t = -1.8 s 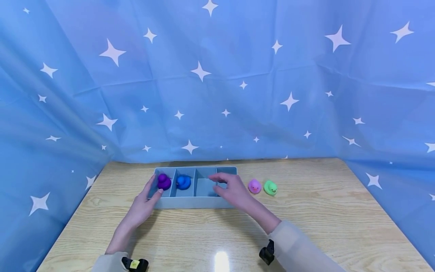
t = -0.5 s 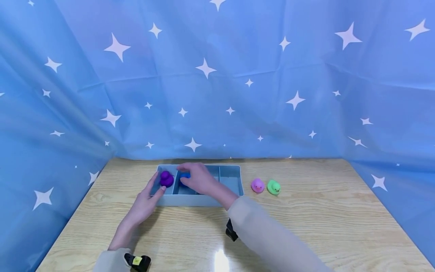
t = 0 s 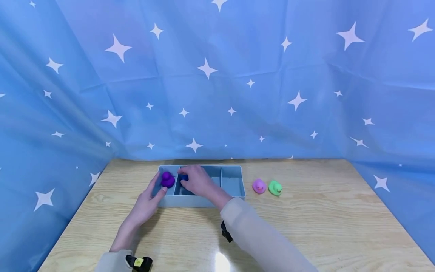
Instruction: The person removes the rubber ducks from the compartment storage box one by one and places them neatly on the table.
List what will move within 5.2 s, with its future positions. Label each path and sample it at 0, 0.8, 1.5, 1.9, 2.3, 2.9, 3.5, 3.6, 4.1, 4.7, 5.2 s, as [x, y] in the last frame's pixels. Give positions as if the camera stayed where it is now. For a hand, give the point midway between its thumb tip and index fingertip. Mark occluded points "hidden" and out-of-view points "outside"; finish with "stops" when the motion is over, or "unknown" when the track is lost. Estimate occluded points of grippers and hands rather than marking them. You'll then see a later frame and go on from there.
blue rubber duck: [184, 178] [185, 182] [188, 178] [219, 171] [261, 172] [294, 186] stops
right hand: [184, 177] [186, 181] [189, 174] [221, 167] [265, 169] [299, 183] [301, 187] [301, 186] [299, 184] [299, 186] [300, 180]

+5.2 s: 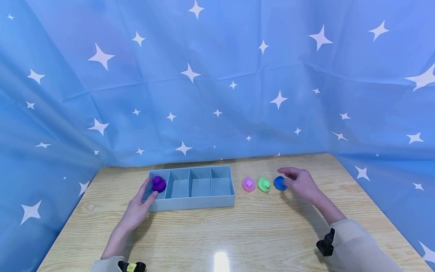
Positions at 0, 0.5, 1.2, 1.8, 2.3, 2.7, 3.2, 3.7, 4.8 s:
right hand: [286, 175] [267, 169] [223, 173] [194, 182] [174, 179] [166, 178] [159, 177] [159, 181] [162, 181]

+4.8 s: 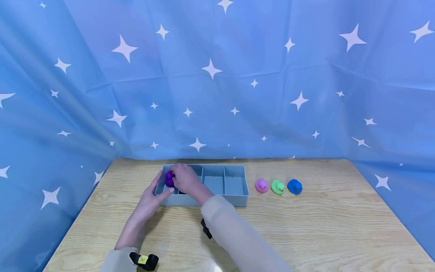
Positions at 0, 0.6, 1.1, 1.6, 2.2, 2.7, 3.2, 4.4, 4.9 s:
purple rubber duck: [170, 179] [170, 180] [169, 180] [169, 183] [168, 184] [168, 184] [169, 184] [182, 174] [201, 168]
right hand: [176, 177] [174, 178] [173, 179] [172, 179] [171, 182] [170, 184] [170, 183] [185, 169] [207, 165]

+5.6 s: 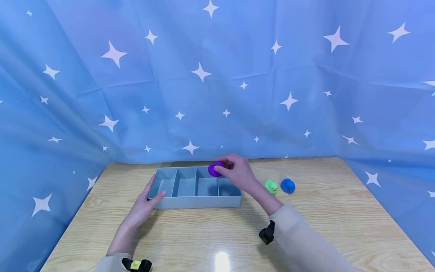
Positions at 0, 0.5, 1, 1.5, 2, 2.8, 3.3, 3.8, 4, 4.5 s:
purple rubber duck: [216, 168] [232, 170] [253, 169] [273, 171] [288, 173] [306, 183] stops
right hand: [221, 166] [236, 167] [259, 167] [279, 168] [295, 170] [314, 180] [315, 184] [313, 183] [313, 183] [318, 175]

